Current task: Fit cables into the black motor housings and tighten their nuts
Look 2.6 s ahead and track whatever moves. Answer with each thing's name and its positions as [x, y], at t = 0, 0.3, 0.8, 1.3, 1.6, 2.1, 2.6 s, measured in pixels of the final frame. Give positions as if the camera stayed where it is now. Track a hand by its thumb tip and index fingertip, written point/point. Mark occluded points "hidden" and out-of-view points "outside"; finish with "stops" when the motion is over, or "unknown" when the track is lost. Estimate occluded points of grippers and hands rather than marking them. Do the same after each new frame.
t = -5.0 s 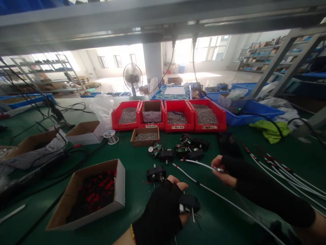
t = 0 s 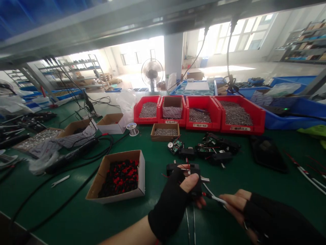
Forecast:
black motor housing with green circuit board: [193, 182] [198, 184] [203, 182] [206, 187] stops
white cable with red wire ends: [219, 200] [214, 202] [225, 203] [223, 205] [224, 218] hidden hidden
silver open-end wrench: hidden hidden [249, 219] [254, 222] [245, 209] [250, 217] hidden
left hand: [199, 171]/[194, 171] [203, 178]/[192, 161] [219, 206]/[196, 171] [219, 212]/[197, 173] [217, 205]/[199, 170] [219, 204]/[201, 166] [218, 201]/[203, 169]
right hand: [241, 211]/[221, 198] [236, 206]/[215, 199] [226, 202]/[219, 201] [223, 205]/[220, 205] [215, 198]/[215, 213] [231, 199]/[218, 193] [240, 204]/[220, 196]

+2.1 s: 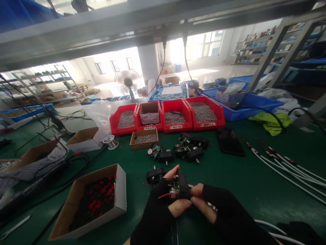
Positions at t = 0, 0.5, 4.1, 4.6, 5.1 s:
black motor housing with green circuit board: [181, 187] [181, 188] [185, 208] [178, 201] [179, 202]
white cable with red wire ends: hidden hidden hidden [202, 224] [201, 230]
left hand: [190, 202]/[177, 168] [190, 199]/[179, 171] [179, 187]/[180, 187] [187, 212]/[167, 179] [183, 197]/[177, 181]

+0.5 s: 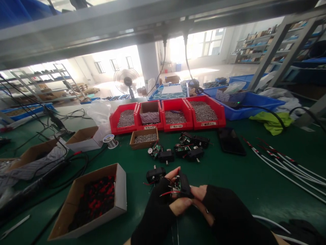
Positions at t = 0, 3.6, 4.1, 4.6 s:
black motor housing with green circuit board: [182, 187] [186, 208] [179, 201] [179, 202]
white cable with red wire ends: hidden hidden [203, 224] [202, 230]
left hand: [191, 199]/[180, 170] [180, 187]/[180, 187] [188, 212]/[168, 179] [184, 197]/[178, 180]

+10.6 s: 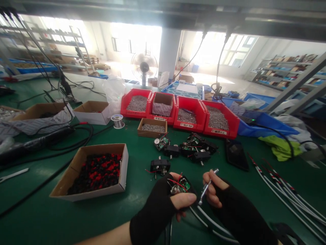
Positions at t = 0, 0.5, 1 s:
silver open-end wrench: [208, 186] [217, 188] [227, 190]
left hand: [195, 195]/[183, 183] [191, 187]/[184, 187] [194, 196]/[179, 180]

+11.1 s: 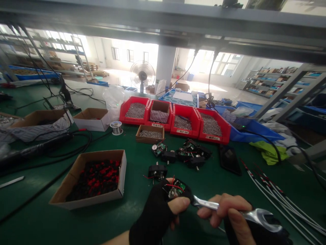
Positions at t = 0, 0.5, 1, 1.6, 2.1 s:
black motor housing with green circuit board: [178, 191] [180, 189] [182, 194] [185, 201] [183, 202]
silver open-end wrench: hidden [231, 199] [221, 185] [214, 175] [214, 170]
left hand: [188, 199]/[178, 187] [190, 203]/[173, 179] [190, 215]/[180, 173] [190, 220]/[192, 181] [198, 221]/[182, 157]

